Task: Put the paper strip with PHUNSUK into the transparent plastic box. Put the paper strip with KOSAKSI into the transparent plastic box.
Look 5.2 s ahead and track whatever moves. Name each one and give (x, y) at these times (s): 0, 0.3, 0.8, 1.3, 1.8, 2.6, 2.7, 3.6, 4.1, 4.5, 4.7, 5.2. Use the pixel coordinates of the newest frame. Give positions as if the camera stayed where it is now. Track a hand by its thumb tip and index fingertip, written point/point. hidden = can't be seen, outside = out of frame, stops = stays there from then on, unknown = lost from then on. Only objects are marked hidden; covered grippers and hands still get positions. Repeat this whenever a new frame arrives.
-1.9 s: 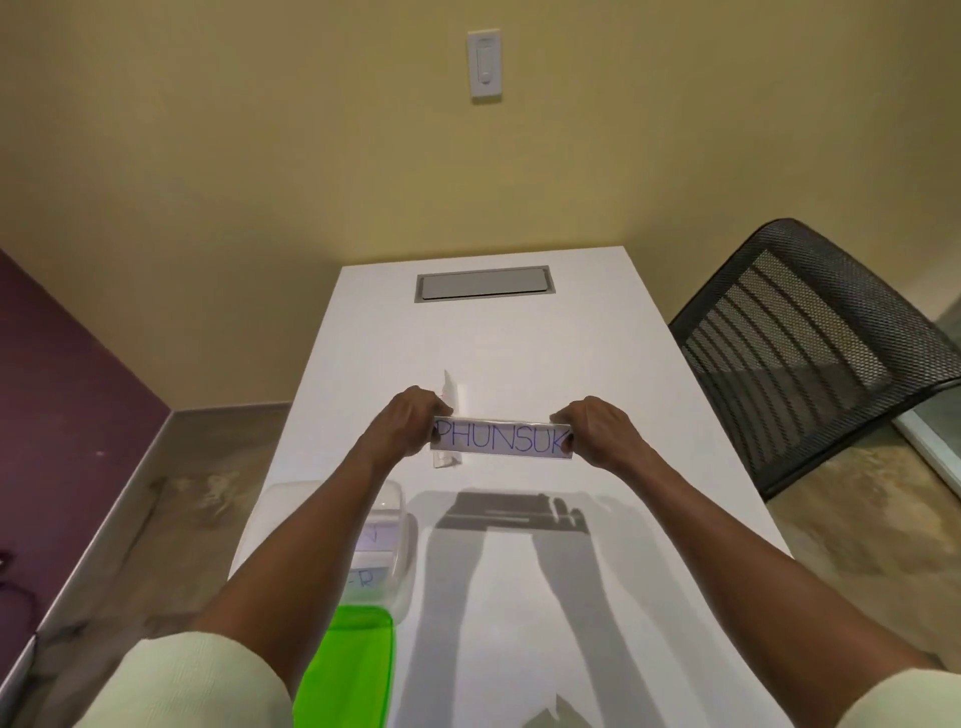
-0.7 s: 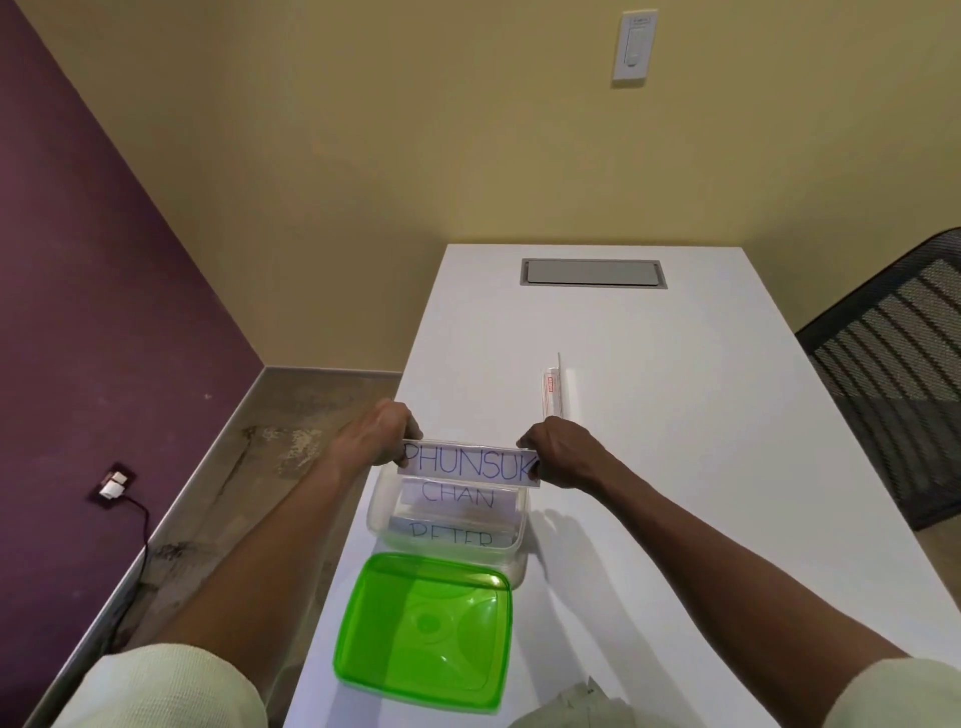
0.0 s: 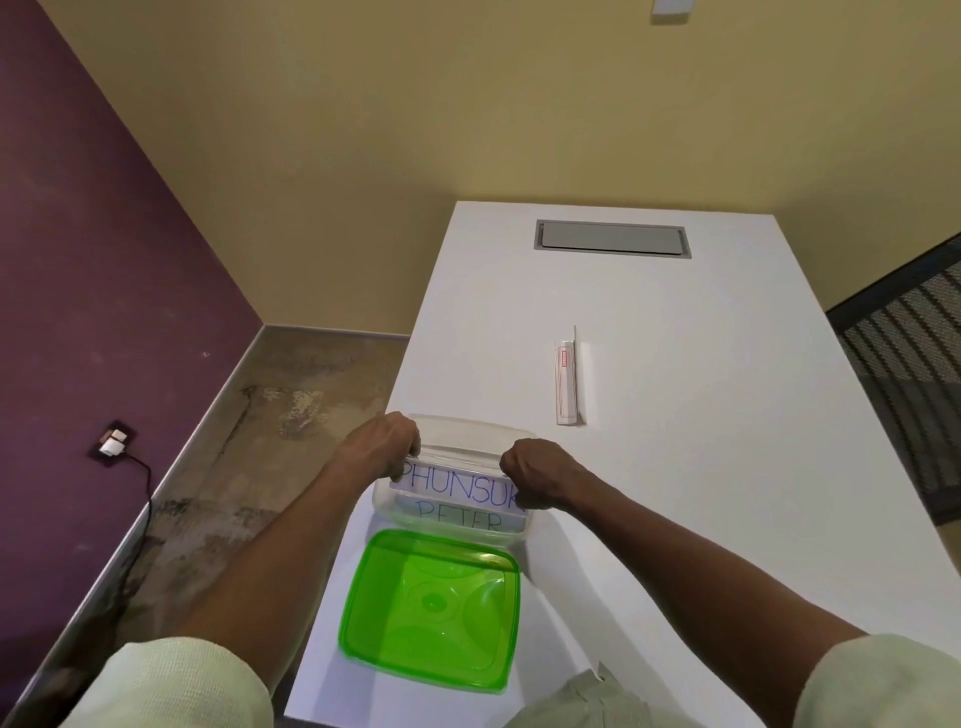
paper strip with PHUNSUK: (456, 483) (453, 495) (451, 507) (452, 510) (480, 514) stops
left hand: (393, 479)/(411, 451) (393, 472)/(410, 462) (397, 469)/(408, 473) (400, 472)/(409, 474) (420, 481)/(422, 460) (547, 438)/(533, 439) (564, 438)/(550, 437) (607, 399)/(598, 398) (587, 342)/(581, 341) (578, 327)/(583, 328) (575, 326)/(580, 314) (573, 328)/(572, 329)
right hand: (523, 487)/(521, 469) (523, 493)/(514, 479) (516, 491)/(509, 500) (496, 487)/(501, 500) (499, 478)/(506, 468) (632, 459)/(642, 461) (649, 459)/(658, 461) (693, 434)/(710, 431) (638, 427)/(640, 440) (617, 437)/(630, 425) unknown

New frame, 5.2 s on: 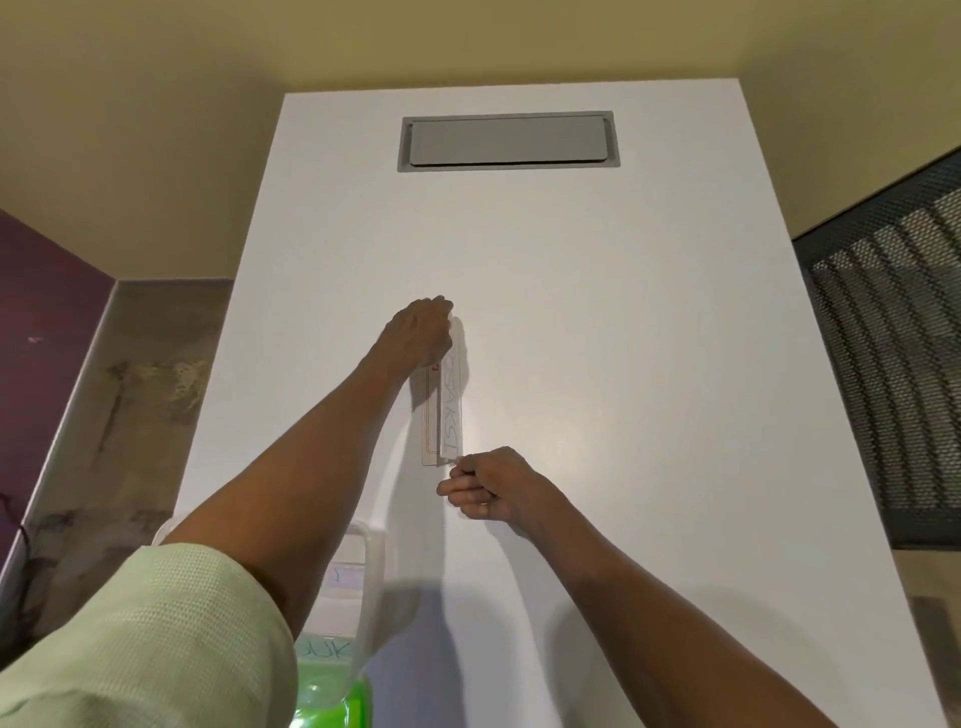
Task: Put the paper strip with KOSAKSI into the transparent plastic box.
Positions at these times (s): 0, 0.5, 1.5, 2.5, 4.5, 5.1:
paper strip with KOSAKSI: (444, 399) (442, 404) (486, 381) (567, 442) (567, 474) (564, 475)
left hand: (435, 321)/(437, 317) (421, 324)/(424, 329) (405, 315)/(419, 317) (483, 467)/(487, 459) (492, 487)/(505, 439) (491, 473)/(506, 459)
right hand: (465, 478)/(465, 475) (457, 465)/(452, 475) (538, 453)/(534, 476) (678, 487)/(678, 496) (659, 501)/(640, 455) (655, 488)/(638, 465)

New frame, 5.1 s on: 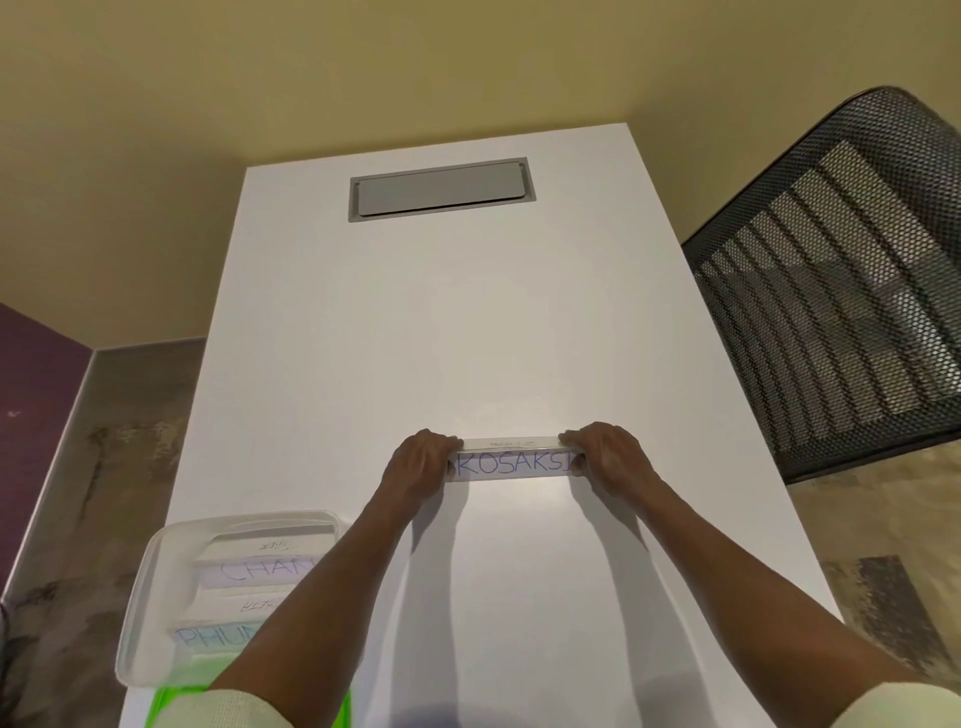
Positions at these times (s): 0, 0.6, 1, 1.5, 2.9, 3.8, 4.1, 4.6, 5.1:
paper strip with KOSAKSI: (512, 461) (498, 453) (470, 462) (380, 503) (230, 580) (245, 574) (253, 571) (256, 572) (250, 577)
left hand: (442, 459)/(454, 447) (410, 448)/(432, 421) (364, 457)/(393, 432) (254, 494)/(294, 452) (123, 580)/(161, 546) (157, 565)/(176, 566) (176, 561)/(191, 560) (180, 561)/(195, 555) (167, 564)/(185, 562)
right hand: (581, 455)/(566, 439) (571, 446)/(556, 428) (565, 462)/(543, 445) (491, 506)/(479, 500) (309, 567)/(315, 557) (311, 558)/(309, 577) (335, 580)/(320, 585) (309, 558)/(313, 572) (292, 548)/(301, 555)

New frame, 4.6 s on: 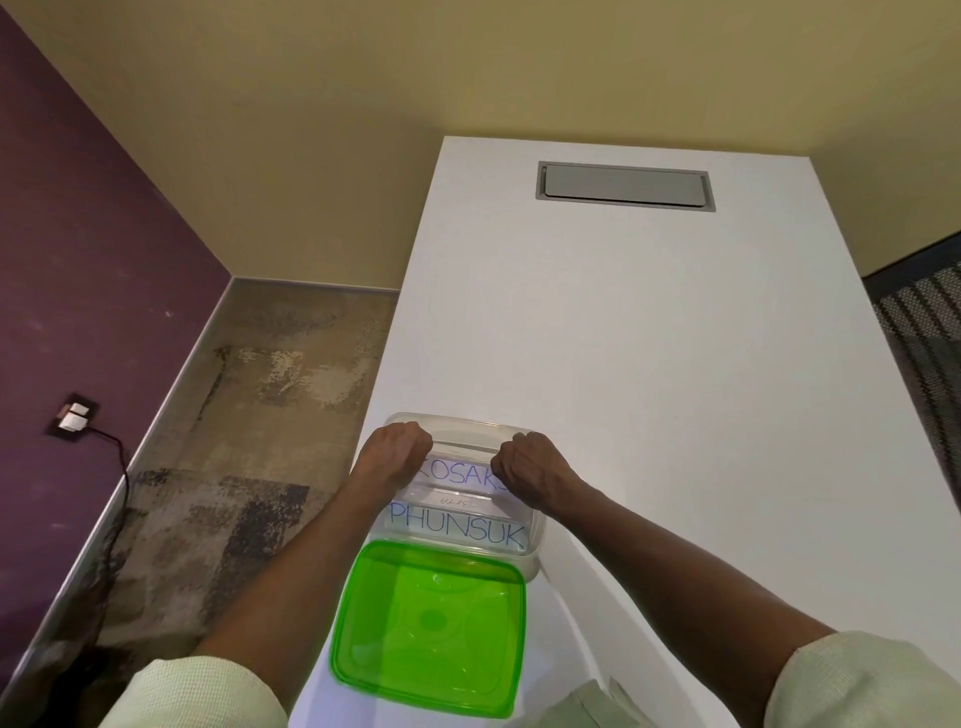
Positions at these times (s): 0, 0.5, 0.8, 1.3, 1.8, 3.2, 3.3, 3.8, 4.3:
paper strip with PHUNSUK: (456, 524) (456, 524) (456, 524) (456, 524) (456, 524) (565, 457) (588, 455) (655, 438) (664, 435)
paper strip with KOSAKSI: (463, 473) (464, 474) (467, 477) (467, 477) (467, 477) (582, 421) (604, 417) (668, 396) (668, 395)
transparent plastic box: (458, 495) (458, 495) (458, 495) (458, 495) (464, 500) (583, 434) (608, 430) (672, 406) (672, 406)
left hand: (404, 446)/(409, 446) (404, 443)/(411, 447) (418, 441)/(416, 427) (369, 435)/(361, 440) (363, 471)/(371, 475) (480, 414)/(492, 435) (503, 410)/(515, 430) (582, 391)/(594, 404) (590, 398)/(606, 405)
right hand: (520, 469)/(522, 482) (516, 455)/(513, 465) (527, 461)/(526, 461) (562, 464)/(567, 460) (546, 497)/(560, 521) (689, 442)/(696, 471) (714, 437)/(718, 463) (779, 416)/(778, 438) (769, 411)/(781, 435)

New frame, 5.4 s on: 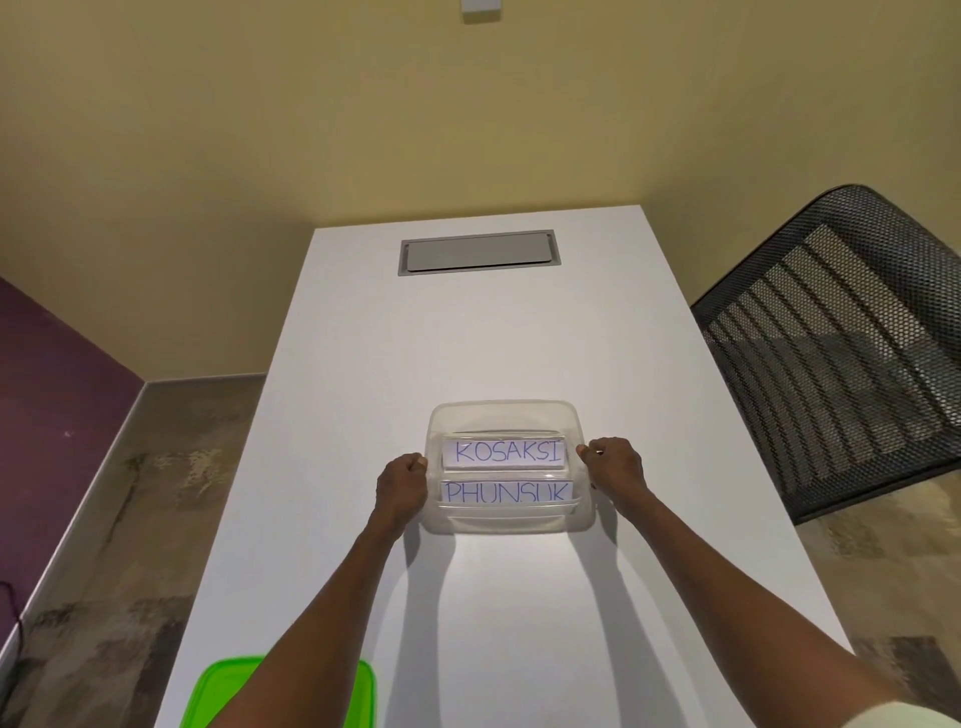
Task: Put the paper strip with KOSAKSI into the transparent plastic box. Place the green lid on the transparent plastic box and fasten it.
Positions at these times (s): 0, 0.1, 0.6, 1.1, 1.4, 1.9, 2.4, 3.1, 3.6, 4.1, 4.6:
transparent plastic box: (506, 465) (504, 485) stops
green plastic lid: (278, 702) (278, 702) (278, 702) (278, 702) (278, 702) (278, 702) outside (310, 677) (360, 565) (416, 486) (451, 441)
left hand: (416, 465)/(427, 483) (408, 464)/(416, 479) (368, 484)/(377, 482) (290, 560)/(306, 569) (239, 620)/(249, 626) (224, 676)/(204, 664) (209, 718)/(193, 702) (207, 669)/(201, 660) (263, 550)/(246, 540) (302, 469)/(294, 448) (311, 440)/(327, 461)
right hand: (582, 448)/(592, 466) (583, 442)/(590, 454) (577, 430)/(589, 416) (470, 505)/(474, 481) (416, 567)/(413, 560) (390, 664)/(400, 656) outside (385, 684)/(385, 697) (438, 590)/(442, 594) (489, 510)/(497, 500) (541, 454)/(532, 448)

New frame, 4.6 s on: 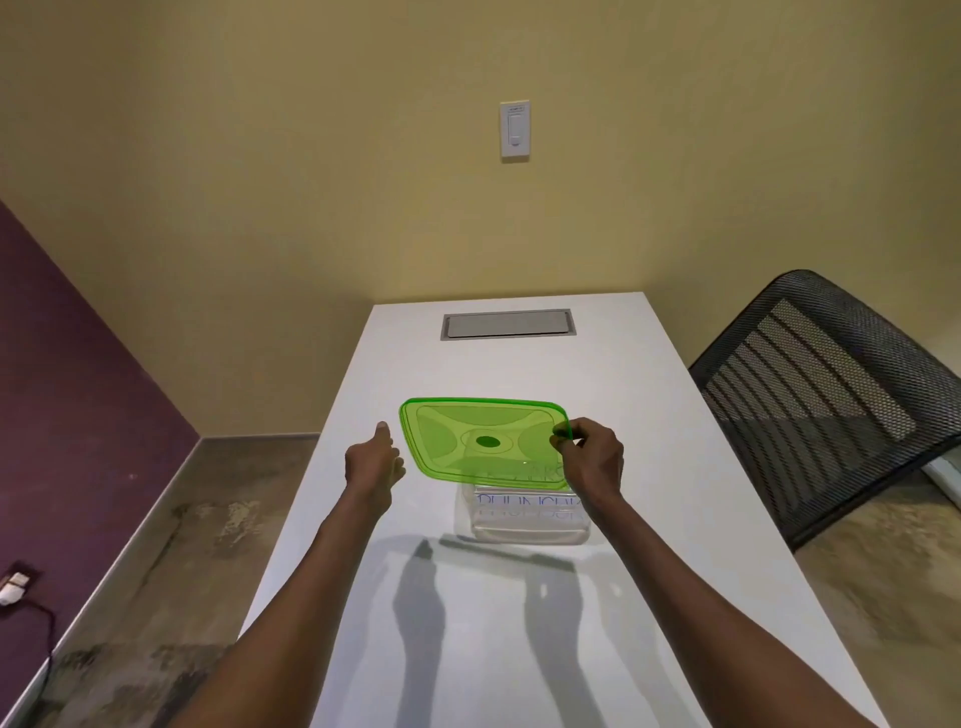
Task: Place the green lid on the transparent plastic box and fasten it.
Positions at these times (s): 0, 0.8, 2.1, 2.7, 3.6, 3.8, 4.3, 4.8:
green plastic lid: (488, 441) (501, 448) (525, 469) (527, 479) stops
left hand: (387, 426)/(397, 443) (435, 456)/(439, 460) (459, 482)/(464, 481) (465, 481)/(469, 471) (474, 492)/(472, 499) stops
right hand: (558, 441)/(551, 435) (582, 439)/(575, 423) (584, 472)/(588, 459) (584, 477)/(591, 468) (587, 503)/(603, 498) (589, 503)/(605, 498) (576, 472)/(579, 460) (511, 523)/(490, 484)

